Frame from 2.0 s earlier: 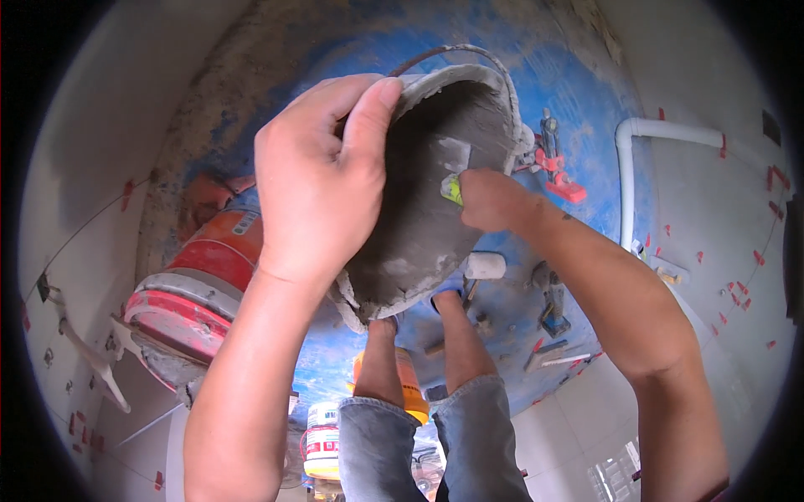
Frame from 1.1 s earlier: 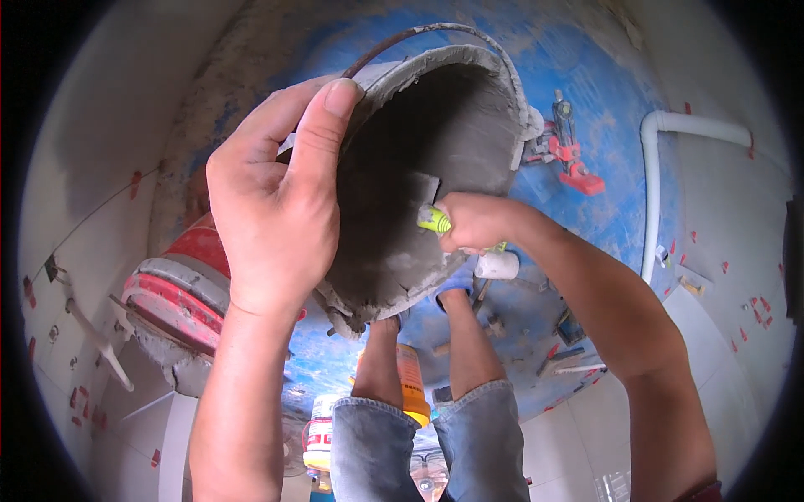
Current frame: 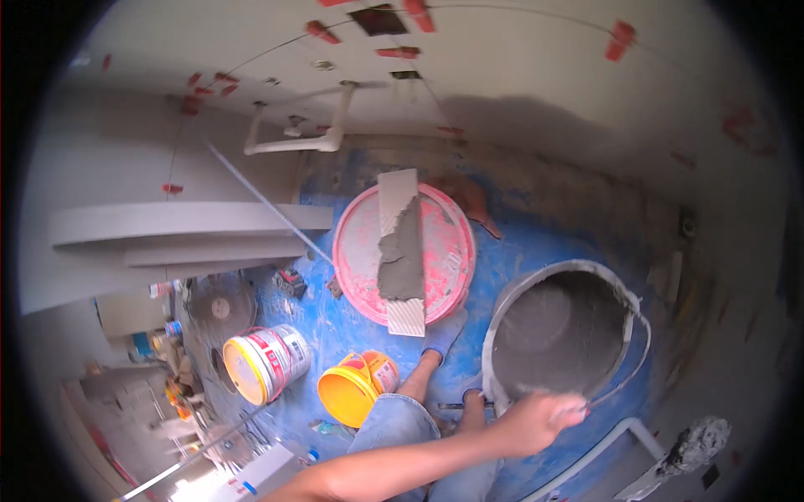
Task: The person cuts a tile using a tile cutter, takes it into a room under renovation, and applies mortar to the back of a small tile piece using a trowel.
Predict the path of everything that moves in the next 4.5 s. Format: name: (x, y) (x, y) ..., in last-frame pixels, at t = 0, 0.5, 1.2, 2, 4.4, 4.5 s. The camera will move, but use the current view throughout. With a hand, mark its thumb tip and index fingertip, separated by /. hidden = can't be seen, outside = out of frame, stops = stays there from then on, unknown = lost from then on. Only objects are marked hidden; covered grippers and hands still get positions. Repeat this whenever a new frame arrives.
gray mortar bucket: (559, 336) (308, 462) outside (351, 479) stops
trowel with green handle: (672, 464) (776, 350) (225, 329) (206, 285) hidden hidden
left hand: (586, 418)/(584, 408) outside outside (354, 452)/(359, 453) (80, 397)/(80, 378) (75, 404)/(72, 384)
right hand: outside outside/(674, 471) (283, 440)/(288, 421) (238, 430)/(235, 400) unknown

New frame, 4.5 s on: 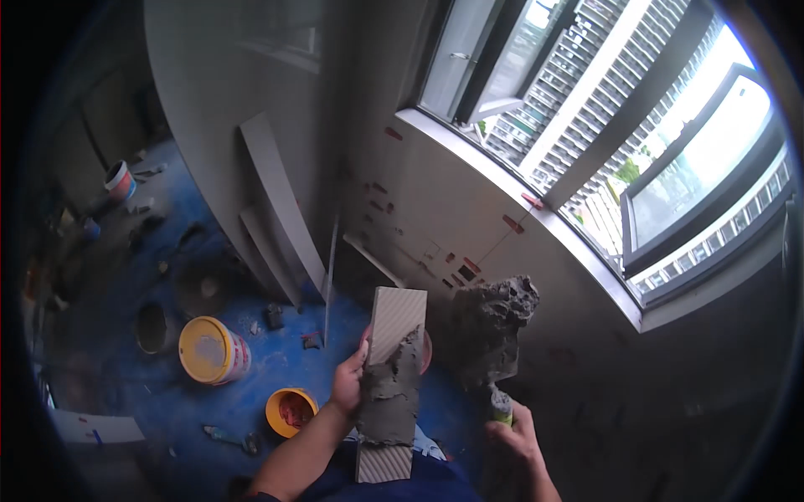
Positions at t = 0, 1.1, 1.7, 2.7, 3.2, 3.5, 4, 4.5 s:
trowel with green handle: (494, 348) (452, 335) (444, 342) (432, 399) (427, 327) (389, 329) (372, 255) (385, 236)
narrow rectangular tile piece: (391, 383) (395, 384) (367, 342) (341, 355) (340, 337) (349, 357) (291, 365) (282, 367)
left hand: (364, 341)/(388, 336) (357, 347)/(380, 336) (347, 314)/(341, 290) (313, 281)/(355, 257) (324, 313)/(323, 289) (327, 328)/(326, 308) (281, 323)/(324, 308) (277, 327)/(320, 317)
right hand: (489, 422)/(490, 416) (475, 384)/(483, 375) (497, 392)/(495, 382) (439, 406)/(432, 399) (460, 412)/(473, 395) (448, 369)/(457, 372) (439, 254)/(457, 280) (426, 263)/(456, 263)

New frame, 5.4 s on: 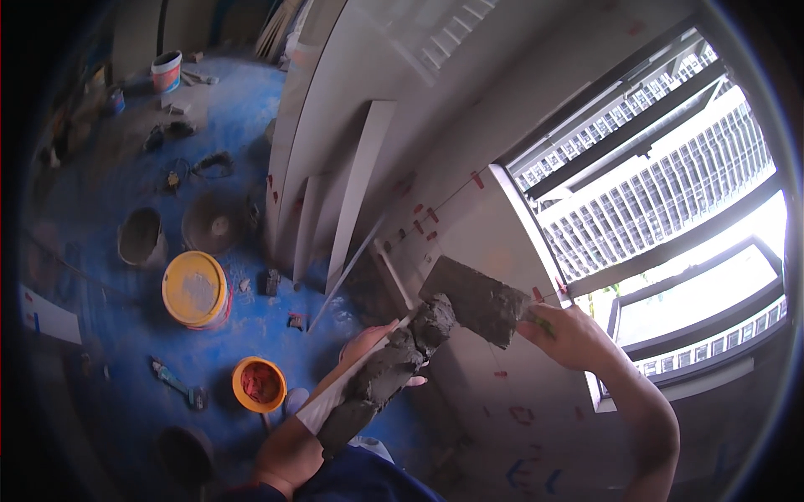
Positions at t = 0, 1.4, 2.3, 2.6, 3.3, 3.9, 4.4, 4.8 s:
trowel with green handle: (480, 302) (500, 385) (438, 415) (509, 387) (514, 324) (501, 319) (510, 317) (498, 344)
narrow rectangular tile piece: (379, 374) (398, 350) (399, 329) (395, 325) (397, 359) (387, 364) (394, 360) (391, 346)
left hand: (394, 322)/(418, 328) (402, 293)/(444, 301) (388, 277)/(417, 273) (380, 272)/(411, 270) (383, 312)/(425, 309) (390, 320)/(428, 319) (391, 323)/(433, 326) (395, 292)/(437, 297)
right hand: (525, 327)/(538, 326) (539, 455)/(516, 448) (446, 436)/(453, 429) (476, 444)/(486, 435) (527, 376)/(523, 387) (538, 382)/(554, 378) (553, 354)/(550, 365) (579, 362)/(559, 390)

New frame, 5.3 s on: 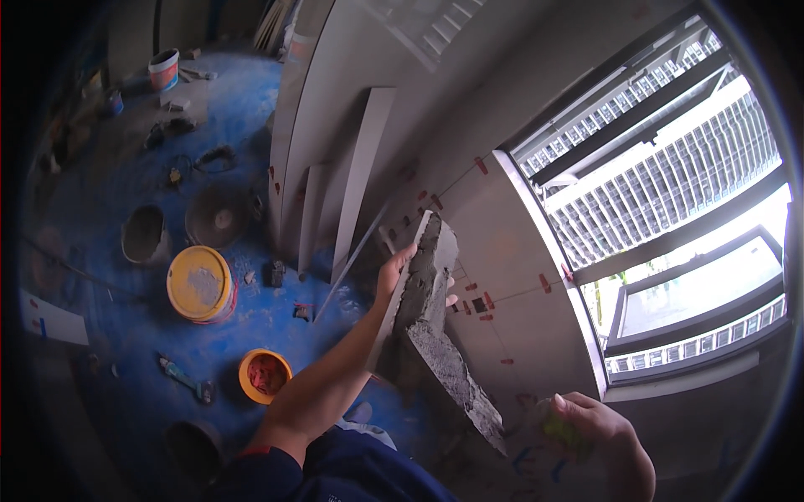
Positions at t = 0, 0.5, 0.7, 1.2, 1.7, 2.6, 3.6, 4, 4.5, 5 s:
trowel with green handle: (462, 389) (465, 400) (470, 398) (452, 364) (479, 363) (527, 353) (484, 379) (469, 318) (490, 321) (431, 347)
narrow rectangular tile piece: (416, 297) (430, 274) (402, 270) (410, 265) (405, 269) (440, 294) (410, 325) (414, 372) (380, 347) (406, 293)
left hand: (413, 246)/(444, 252) (395, 225)/(422, 227) (397, 226)/(425, 228) (386, 226)/(407, 220) (392, 218)/(427, 218) (428, 244)/(447, 239) (413, 269)/(442, 279) (423, 303)/(444, 313) (375, 305)/(409, 308) (384, 245)/(416, 242)
right hand: (556, 395)/(547, 435) (550, 434)/(527, 458) (562, 437)/(536, 451) (502, 429)/(478, 435) (532, 422)/(501, 430) (587, 413)/(598, 415) (564, 411)/(573, 398) (541, 364)/(558, 359) (543, 367)/(527, 383) (491, 399)/(481, 399)

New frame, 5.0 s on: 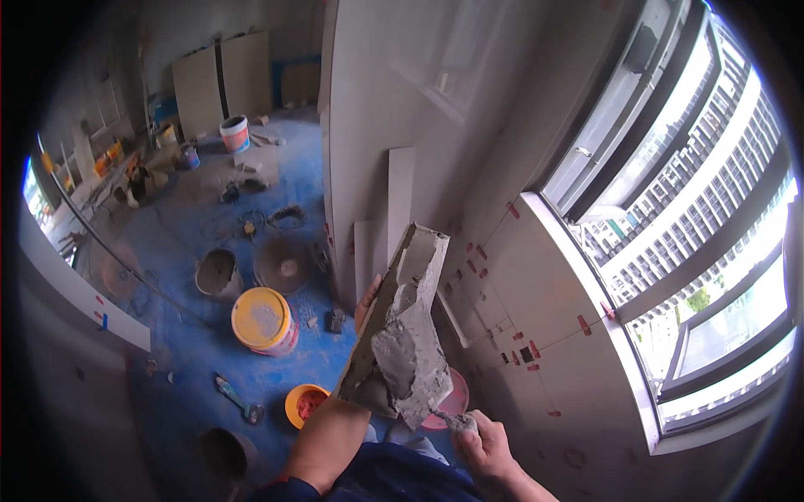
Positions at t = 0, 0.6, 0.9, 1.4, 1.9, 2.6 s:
trowel with green handle: (412, 370) (499, 313) (471, 310) (372, 292) (284, 371) (215, 270)
narrow rectangular tile piece: (394, 320) (389, 359) (378, 379) (331, 403) (281, 409) (203, 423)
left hand: (376, 277)/(403, 275) (364, 338)/(372, 319) (358, 342)/(397, 325) (316, 362)/(338, 349) (263, 365)/(281, 358) (190, 416)/(200, 397)
right hand: (465, 430)/(463, 432) (518, 362)/(514, 377) (509, 361)/(511, 371) (420, 311)/(446, 297) (318, 382)/(346, 361) (225, 251)/(233, 261)

